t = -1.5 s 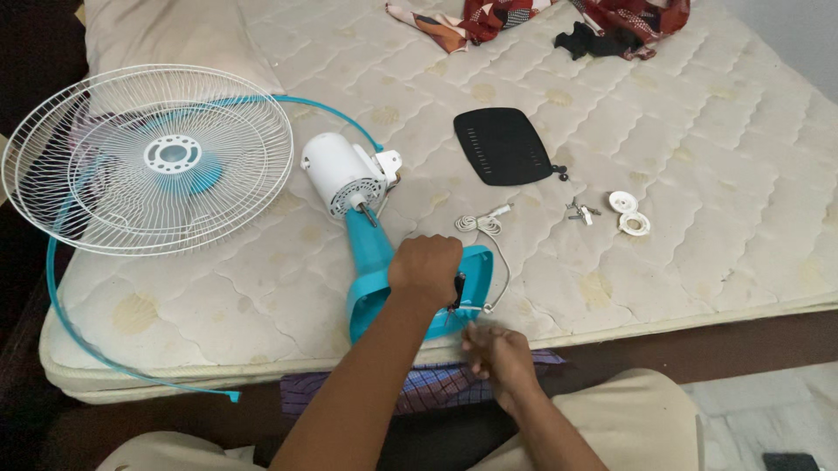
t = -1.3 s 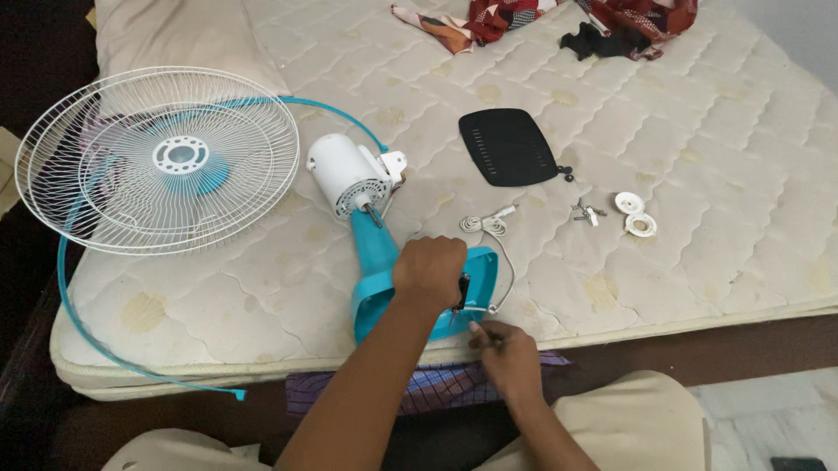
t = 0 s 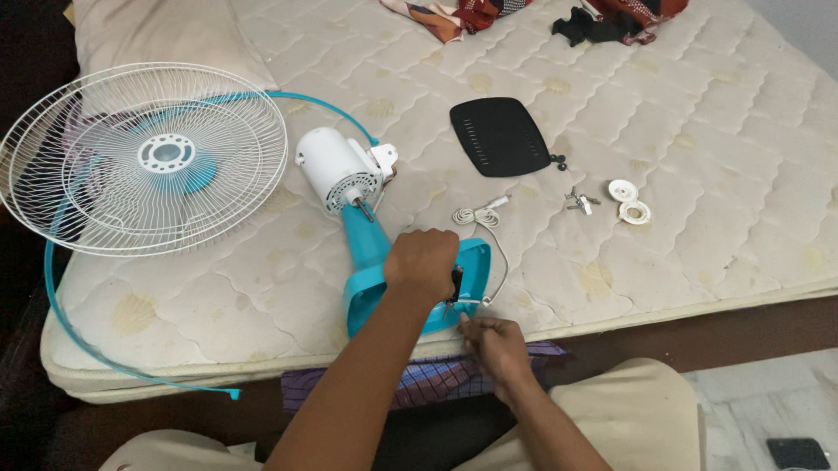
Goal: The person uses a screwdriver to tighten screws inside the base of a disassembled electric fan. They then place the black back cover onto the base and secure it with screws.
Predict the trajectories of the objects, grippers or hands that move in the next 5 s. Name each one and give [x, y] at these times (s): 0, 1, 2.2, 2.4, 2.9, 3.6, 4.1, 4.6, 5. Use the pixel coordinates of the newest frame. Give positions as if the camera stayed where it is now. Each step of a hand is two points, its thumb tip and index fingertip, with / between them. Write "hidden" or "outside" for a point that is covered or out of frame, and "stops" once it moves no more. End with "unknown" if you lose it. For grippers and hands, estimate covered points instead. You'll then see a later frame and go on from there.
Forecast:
teal fan body with white motor: [373, 251] [373, 254] [368, 253] [371, 253] [369, 229] [368, 221] [341, 195] stops
yellow-handled screwdriver: [483, 322] [500, 305] [505, 310] [506, 311] [511, 314] [484, 304] [471, 287] [495, 192] [488, 190]
left hand: [441, 283]/[442, 260] [440, 283]/[443, 262] [439, 286]/[439, 263] [442, 285]/[442, 263] [447, 274]/[426, 237] [456, 250]/[431, 223] [414, 233]/[391, 201] [419, 238]/[395, 205] [421, 232]/[399, 202]
right hand: [464, 318]/[461, 337] [482, 297]/[492, 335] [495, 299]/[489, 326] [492, 301]/[484, 322] [486, 305]/[490, 290] [458, 304]/[470, 275] [454, 285]/[450, 268] [492, 158]/[501, 163] [508, 148]/[502, 163]

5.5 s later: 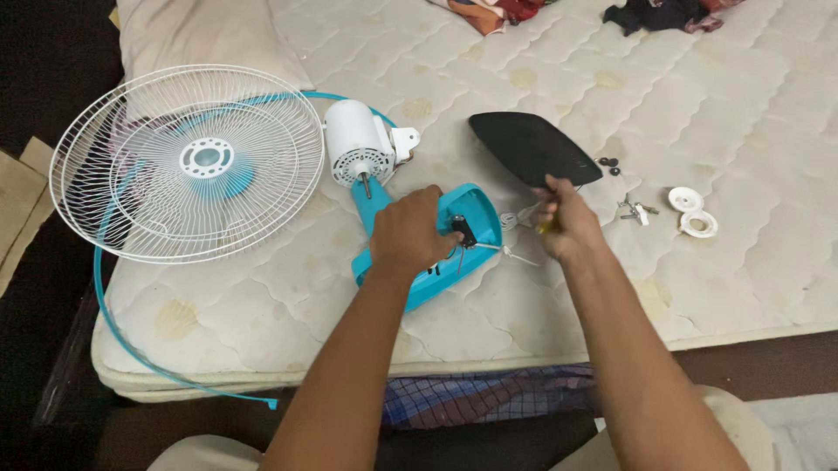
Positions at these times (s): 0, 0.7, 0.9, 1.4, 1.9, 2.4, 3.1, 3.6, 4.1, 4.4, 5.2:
teal fan body with white motor: [373, 204] [429, 240] stops
black vented base cover: [534, 149] [482, 226] [438, 291] [396, 288] [268, 207] [270, 208] [265, 210] [277, 207] [299, 211] [297, 214] [274, 217]
yellow-handled screwdriver: [546, 224] [576, 296] [560, 307] [577, 270] [555, 280] [457, 324] [477, 313] [503, 286] [498, 286] [479, 304] [437, 332]
white power cord with plug: [516, 220] [516, 220] [516, 220] [516, 220] [528, 246] [381, 387] [383, 393] [402, 396] [406, 394] [404, 398] [375, 384]
left hand: [458, 240]/[434, 208] [311, 279]/[345, 274] [322, 284]/[364, 273] [375, 293]/[371, 271] [304, 262]/[293, 252] [313, 262]/[295, 249] [310, 261]/[290, 240] [325, 262]/[303, 237] [353, 267]/[330, 241] [353, 267]/[328, 240] [342, 258]/[322, 233]
right hand: [549, 178]/[548, 187] [549, 280]/[561, 301] [532, 295]/[538, 311] [548, 255]/[540, 261] [544, 288]/[547, 274] [436, 336]/[441, 312] [455, 311]/[456, 323] [484, 286]/[495, 257] [482, 286]/[487, 260] [459, 299]/[479, 283] [409, 324]/[406, 325]

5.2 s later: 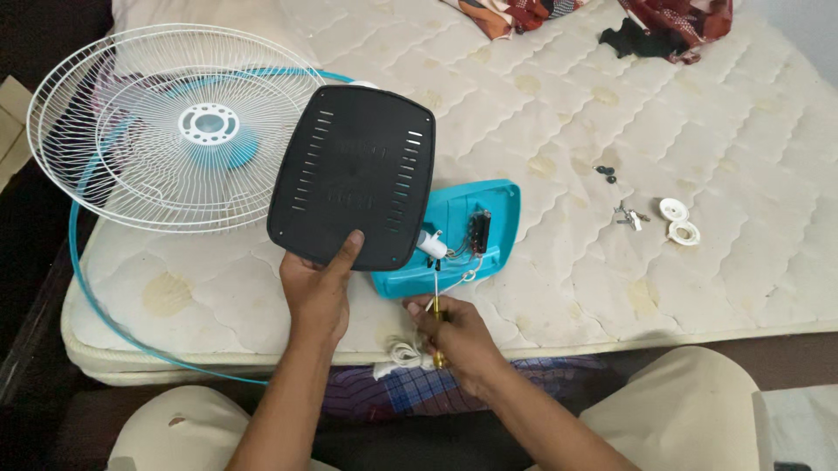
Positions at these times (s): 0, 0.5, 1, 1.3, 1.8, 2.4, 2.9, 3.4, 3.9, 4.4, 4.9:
black vented base cover: [352, 177] [341, 170] [345, 169] [361, 168] [446, 337] [446, 270] [437, 251] [436, 248] [442, 246] [442, 239] [441, 238]
yellow-handled screwdriver: [437, 318] [404, 294] [400, 294] [422, 310] [534, 280] [544, 242] [535, 243] [532, 244] [535, 242] [532, 235] [531, 234]
white power cord with plug: [406, 353] [357, 291] [354, 277] [357, 292] [355, 280] [351, 256] stops
left hand: [359, 239]/[336, 214] [343, 222]/[328, 205] [350, 225]/[330, 203] [357, 247]/[334, 220] [383, 307]/[377, 301] [384, 315]/[364, 290] [373, 287]/[360, 291] [383, 278]/[356, 262] [380, 262]/[363, 268] [386, 257]/[365, 268] [388, 252]/[359, 239]
right hand: [411, 308]/[405, 311] [391, 278]/[380, 277] [401, 260]/[390, 257] [409, 277]/[404, 284] [526, 276]/[494, 279] [508, 241]/[511, 219] [500, 240]/[510, 200] [499, 240]/[510, 201] [503, 233]/[514, 201] [500, 228]/[514, 195] [497, 230]/[511, 196]

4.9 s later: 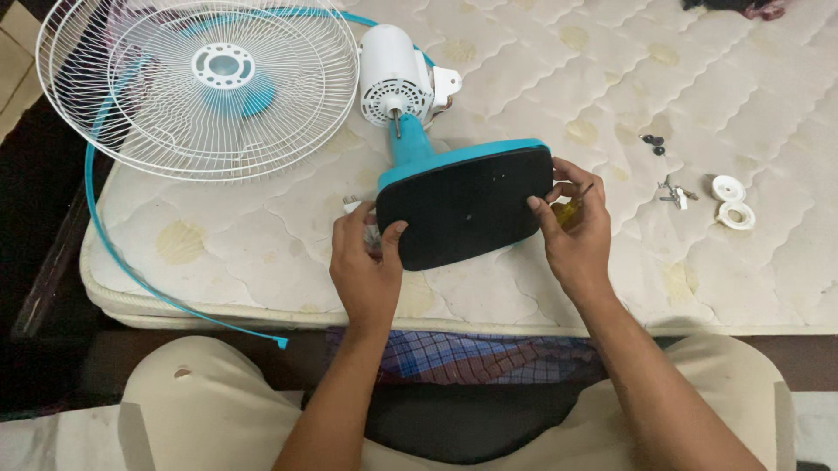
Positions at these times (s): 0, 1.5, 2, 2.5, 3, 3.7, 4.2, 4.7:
black vented base cover: [465, 208] [488, 233] [466, 192] [490, 263] [480, 205] [462, 209] [467, 209] [474, 211]
yellow-handled screwdriver: [568, 211] [611, 215] [544, 251] [561, 237] [581, 223] [563, 217] [566, 215] [571, 214]
left hand: [405, 220]/[375, 204] [444, 226]/[412, 208] [417, 228]/[422, 218] [427, 248]/[429, 230] [429, 240]/[425, 222] [398, 251]/[374, 256] [392, 248]/[378, 246] [403, 243]/[383, 251]
right hand: [529, 203]/[550, 165] [555, 212]/[561, 195] [539, 225]/[536, 209] [538, 254]/[513, 230] [545, 216]/[554, 213] [526, 204]/[554, 185] [531, 202]/[556, 184] [539, 200]/[563, 182]

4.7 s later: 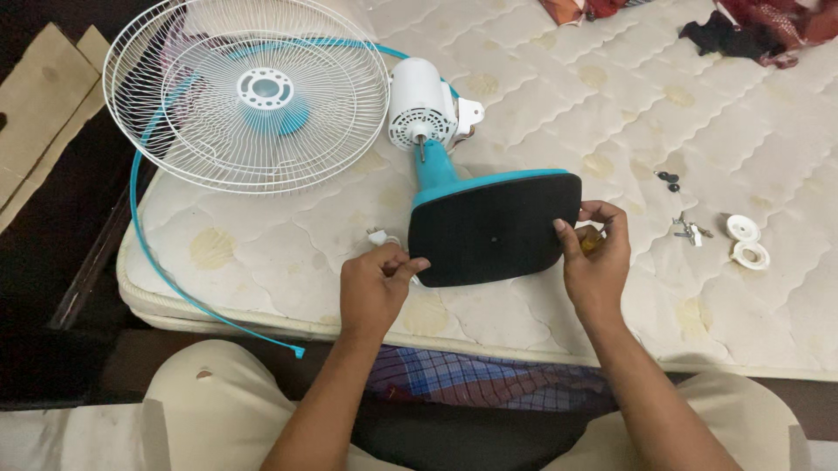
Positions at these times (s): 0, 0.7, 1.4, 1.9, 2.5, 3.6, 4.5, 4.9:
left hand: [425, 259]/[406, 266] [433, 261]/[412, 268] [426, 266]/[407, 274] [428, 264]/[409, 269] [429, 259]/[405, 218] [411, 247]/[398, 217] [418, 250]/[402, 209] [417, 244]/[402, 209]
right hand: [558, 224]/[582, 208] [563, 226]/[585, 212] [559, 230]/[580, 215] [559, 228]/[579, 214] [556, 224]/[565, 197] [555, 227]/[547, 231] [567, 221]/[558, 235] [569, 221]/[555, 236]

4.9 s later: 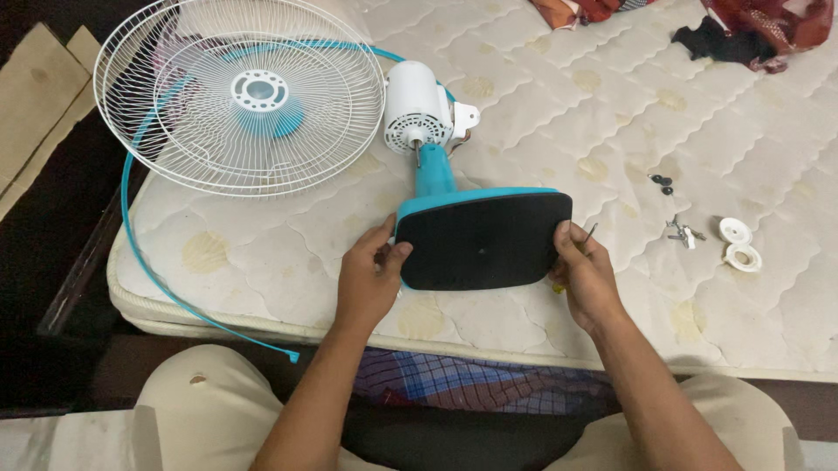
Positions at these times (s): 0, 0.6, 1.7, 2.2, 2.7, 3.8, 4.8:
black vented base cover: [482, 243] [483, 245] [514, 274] [509, 325] [506, 324] [506, 325] [493, 258]
yellow-handled screwdriver: [574, 256] [573, 256] [604, 251] [595, 267] [592, 269] [596, 270] [599, 251]
white power cord with plug: [385, 246] [385, 246] [385, 246] [405, 257] [402, 248] [402, 247] hidden
left hand: [410, 247]/[396, 213] [418, 255]/[397, 213] [406, 261]/[404, 204] [435, 264]/[398, 211] [427, 247]/[397, 217] stops
right hand: [561, 224]/[547, 239] [557, 227]/[541, 234] [580, 251]/[584, 240] [564, 292]/[567, 282] [563, 292]/[563, 282] [565, 290]/[564, 283] [553, 248]/[561, 243]

